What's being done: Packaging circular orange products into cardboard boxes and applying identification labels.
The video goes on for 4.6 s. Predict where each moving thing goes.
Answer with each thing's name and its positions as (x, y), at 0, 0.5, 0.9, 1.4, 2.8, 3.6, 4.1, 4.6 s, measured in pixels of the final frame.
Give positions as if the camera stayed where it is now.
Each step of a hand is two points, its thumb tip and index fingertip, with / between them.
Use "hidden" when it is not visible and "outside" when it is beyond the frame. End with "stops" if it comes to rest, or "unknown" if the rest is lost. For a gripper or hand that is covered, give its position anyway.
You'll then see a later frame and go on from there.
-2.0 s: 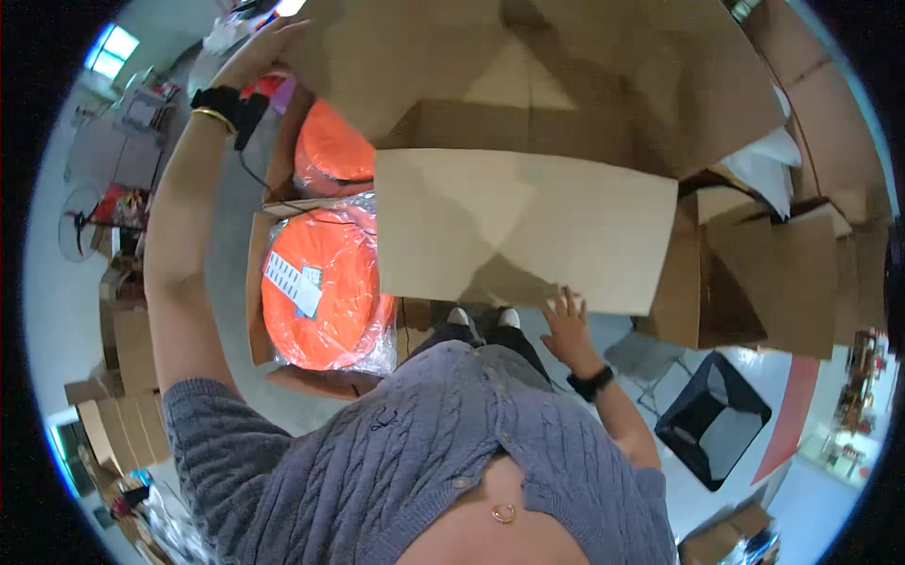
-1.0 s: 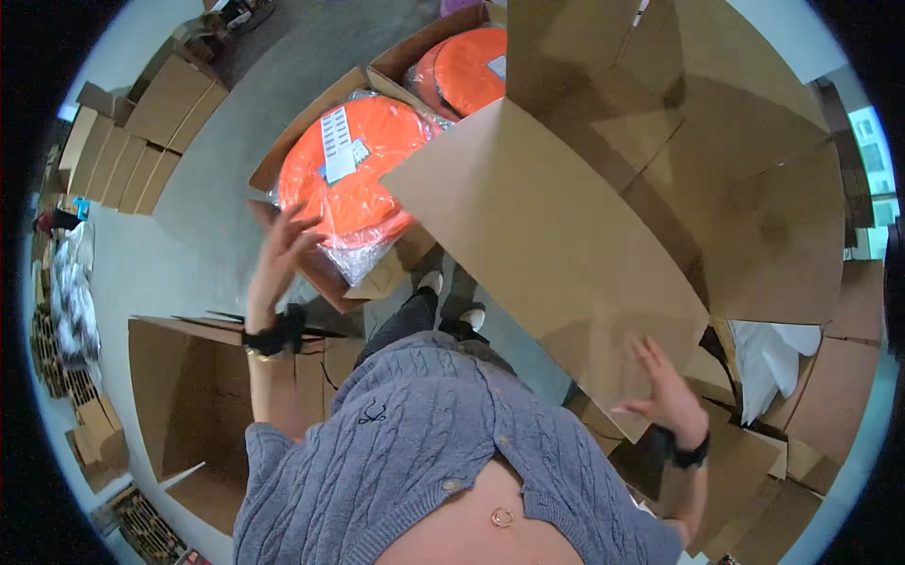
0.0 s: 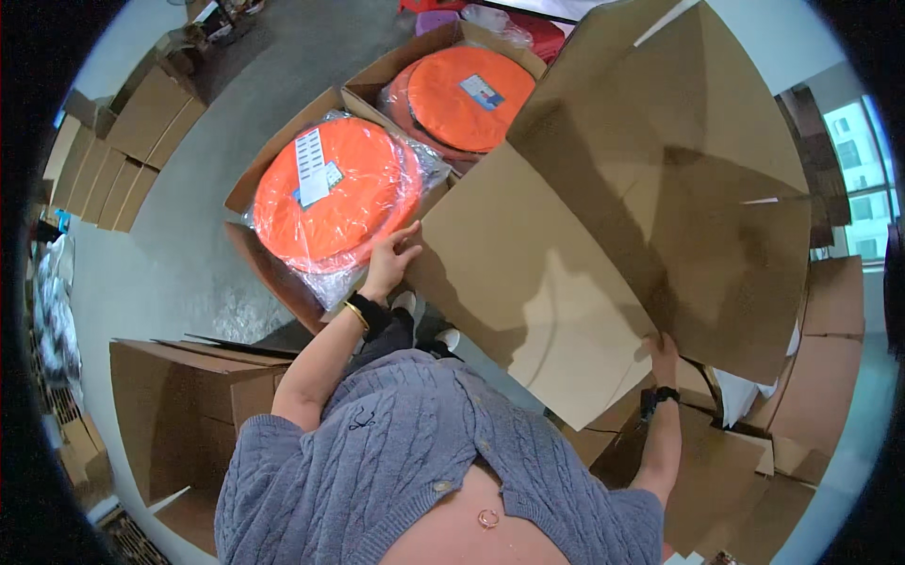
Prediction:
large open cardboard box: (622, 212) (627, 221) (614, 213) (629, 219) (480, 265) stops
left hand: (419, 251)/(415, 225) (406, 231)/(403, 214) (410, 229)/(404, 215) (400, 219)/(387, 194) (242, 421)/(207, 395) (190, 436)/(178, 437) (228, 452)/(222, 450) (231, 502)/(228, 509)
right hand: (647, 340)/(664, 331) (575, 355)/(611, 313) (579, 346)/(614, 305) (563, 379)/(596, 330) (362, 358)/(355, 326) (382, 352)/(379, 338) (202, 402)/(180, 391) (203, 382)/(196, 372)

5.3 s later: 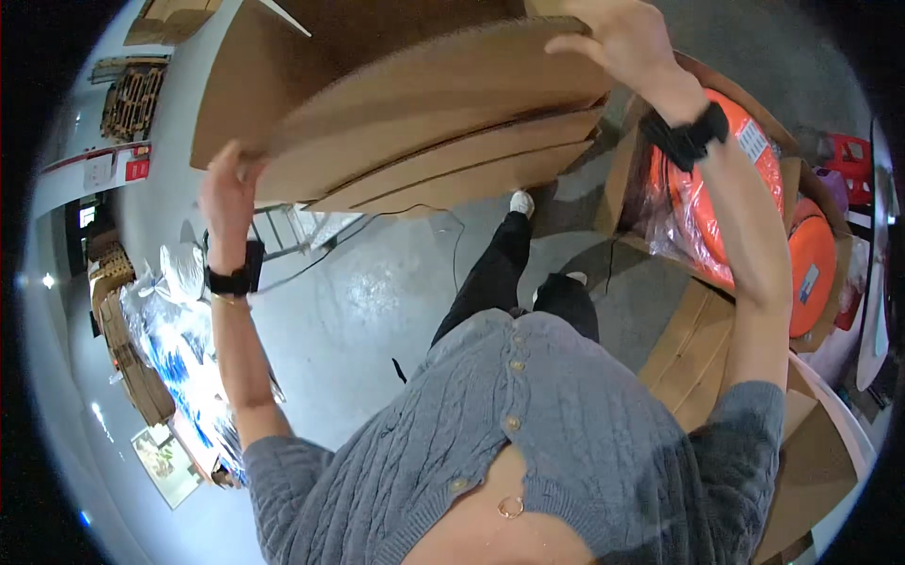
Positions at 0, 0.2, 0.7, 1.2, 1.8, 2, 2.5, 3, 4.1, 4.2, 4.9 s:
large open cardboard box: (389, 85) (394, 101) (370, 126) (375, 147) (344, 206) (334, 230) (356, 195) (320, 71) (364, 32) (344, 35) outside
left hand: (268, 163)/(252, 158) (383, 207)/(372, 172) (482, 239)/(457, 186) (472, 269)/(485, 260) (474, 241)/(479, 217) (477, 227)/(490, 211) (469, 231)/(486, 223) (426, 116)/(444, 115) (480, 122)/(491, 127) (488, 125)/(498, 129) (658, 161)/(661, 159)
right hand: (560, 46)/(574, 22) (517, 86)/(528, 58) (432, 13)/outside (302, 25)/outside (623, 411)/(675, 343) (564, 402)/(569, 384) (507, 262)/(551, 144) outside (624, 118)/(657, 63) (648, 152)/(678, 105) (731, 185)/(728, 198)

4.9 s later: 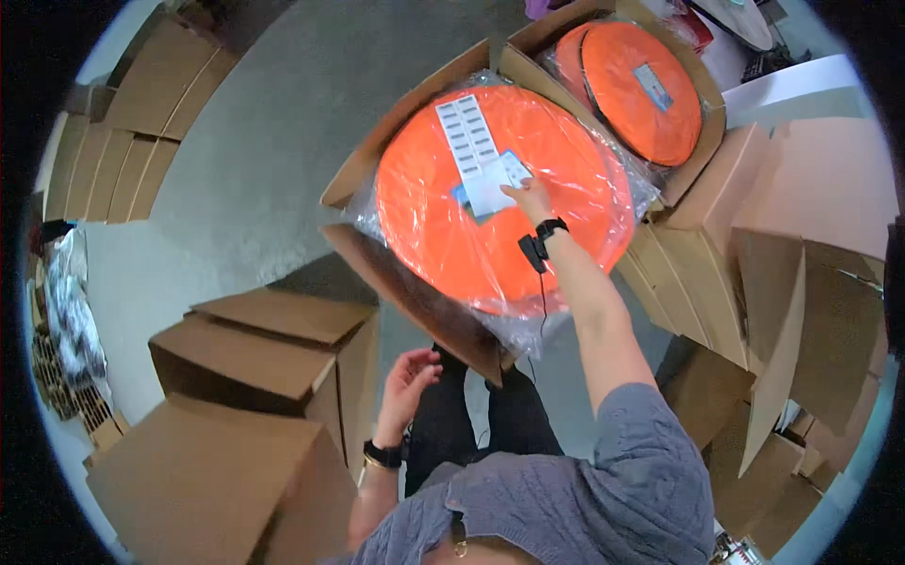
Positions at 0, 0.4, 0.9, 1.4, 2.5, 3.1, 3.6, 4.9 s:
white sheet of barcode labels: (474, 153) (468, 169) (561, 253) (580, 307) (451, 339) (462, 360) (463, 354) (405, 170)
round orange product in plastic bag: (491, 191) (491, 191) (491, 191) (491, 191) (491, 191) (491, 191) (496, 214) (503, 204)
small barcode sticker: hidden hidden hidden hidden (603, 274) (539, 211) (553, 202) (555, 239)
left hand: (429, 369)/(429, 353) (398, 315)/(388, 293) (509, 285)/(501, 234) (539, 307)/(539, 289) (418, 334)/(416, 336) (454, 393)/(452, 392) (456, 389)/(454, 388) (383, 200)/(385, 198)
right hand: (499, 189)/(515, 187) (474, 209)/(476, 204) (576, 284)/(596, 256) (563, 317)/(564, 294) (622, 276)/(620, 276) (542, 201)/(549, 201) (551, 194)/(552, 198) (565, 223)/(561, 227)

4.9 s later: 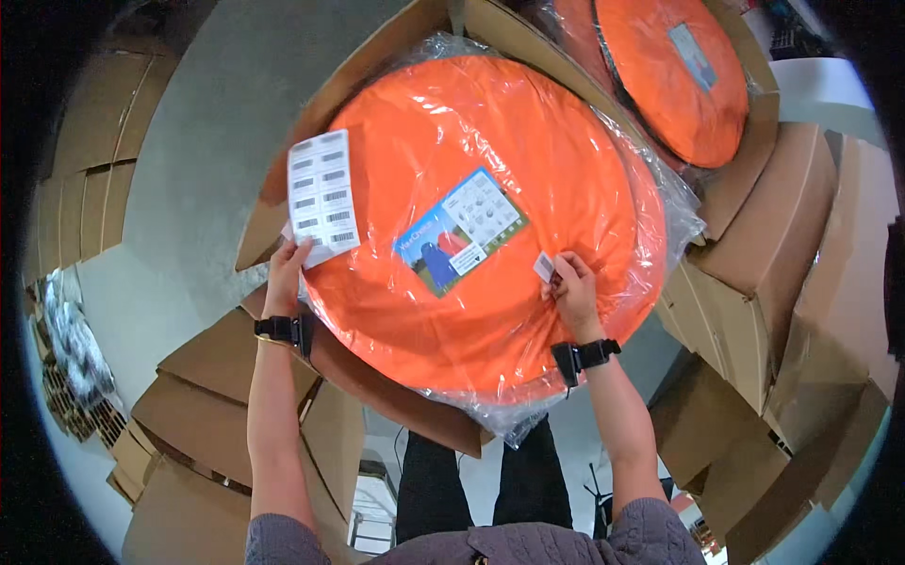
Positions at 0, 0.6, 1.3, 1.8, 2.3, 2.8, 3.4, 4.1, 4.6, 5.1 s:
white sheet of barcode labels: (321, 195) (304, 248) (471, 423) (397, 333) (537, 299) (299, 337) (250, 465) outside outside outside
round orange product in plastic bag: (467, 229) (468, 254) (492, 273) (492, 273) (492, 273) (490, 263) (581, 368) hidden hidden hidden
small barcode sticker: (546, 267) (566, 259) (531, 319) (528, 308) (528, 304) (529, 300) (596, 205) hidden hidden hidden
left hand: (301, 239)/(307, 232) (290, 304)/(290, 285) (438, 468)/(443, 463) (390, 401)/(403, 388) (505, 313)/(517, 311) (267, 349)/(288, 322) (197, 474)/(215, 436) unknown
right hand: (559, 257)/(554, 262) (591, 254)/(579, 252) (548, 342)/(542, 335) (548, 329)/(539, 321) (561, 334)/(545, 327) (530, 402)/(539, 388) (656, 453)/(667, 393) unknown

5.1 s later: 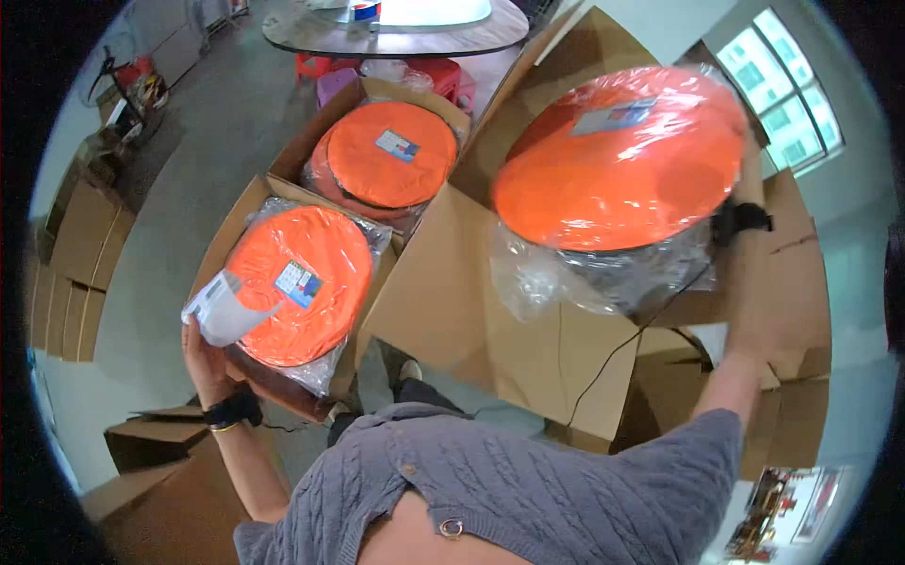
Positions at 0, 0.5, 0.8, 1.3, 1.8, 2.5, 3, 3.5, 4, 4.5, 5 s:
large open cardboard box: (573, 247) (573, 247) (573, 247) (573, 247) (527, 195) (526, 209) (512, 215) stops
white sheet of barcode labels: (226, 309) (244, 320) (262, 304) (253, 316) (365, 147) (424, 186) (269, 222) (237, 347) (202, 362) (224, 364) (247, 378)
round orange product in plastic bag: (619, 160) (542, 180) (523, 181) stops
small barcode sticker: (641, 107) (563, 170) (552, 180) (551, 177) (551, 177) (551, 177) (551, 177) hidden hidden hidden hidden
left hand: (191, 318)/(200, 301) (209, 324)/(217, 312) (226, 314)/(231, 302) (216, 320)/(229, 303) (335, 147)/(361, 144) (410, 156)/(424, 160) (249, 223)/(259, 218) (223, 358)/(224, 342) (200, 369)/(195, 350) (234, 379)/(229, 371) (244, 393)/(243, 386)
right hand: (730, 127)/(721, 114) (623, 186)/(630, 183) (541, 216)/(537, 209) (545, 264)/(538, 256) (586, 314)/(596, 302) (592, 312)/(606, 302) (525, 333)/(522, 292) (274, 353)/(275, 313) (206, 364)/(200, 339) (234, 367)/(230, 360) (310, 295)/(313, 298)

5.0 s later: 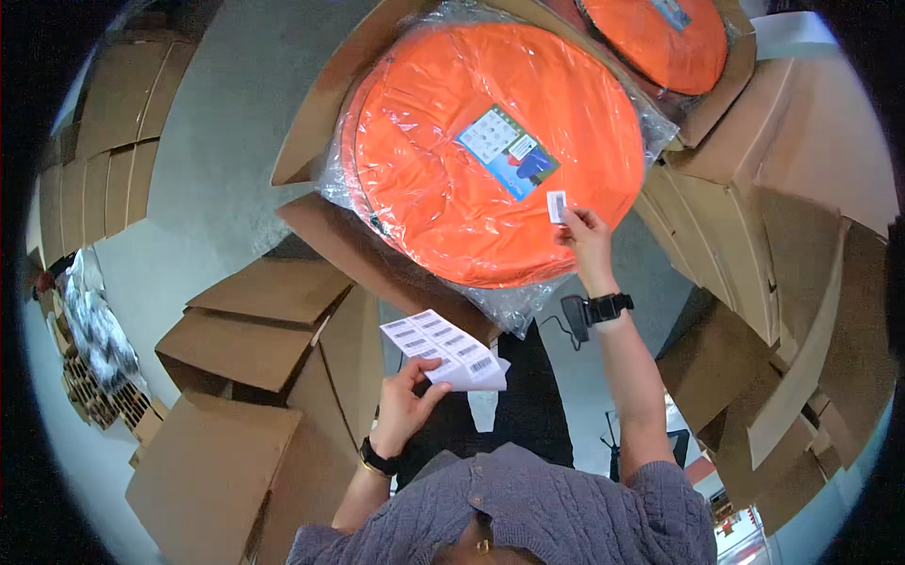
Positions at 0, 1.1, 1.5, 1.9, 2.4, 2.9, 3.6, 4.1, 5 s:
white sheet of barcode labels: (445, 352) (423, 165) (371, 279) (358, 256) (367, 277) (341, 265) (433, 188) (476, 273) (666, 444)
round orange product in plastic bag: (498, 153) (498, 153) (503, 152) (551, 203) (584, 225) (667, 417) hidden hidden hidden
small barcode sticker: (556, 206) (500, 177) (503, 174) (572, 224) (591, 221) (753, 345) hidden hidden hidden
left hand: (445, 384)/(437, 365) (477, 193)/(505, 171) (390, 256)/(412, 214) (356, 251)/(363, 206) (363, 257)/(377, 215) (333, 223)/(345, 178) (409, 127)/(429, 78) (442, 259)/(435, 194) (632, 475)/(657, 405)
right hand: (567, 211)/(565, 214) (498, 201)/(492, 199) (474, 261)/(463, 261) (591, 332)/(584, 324) (573, 336)/(572, 327) (661, 458)/(659, 428) unknown

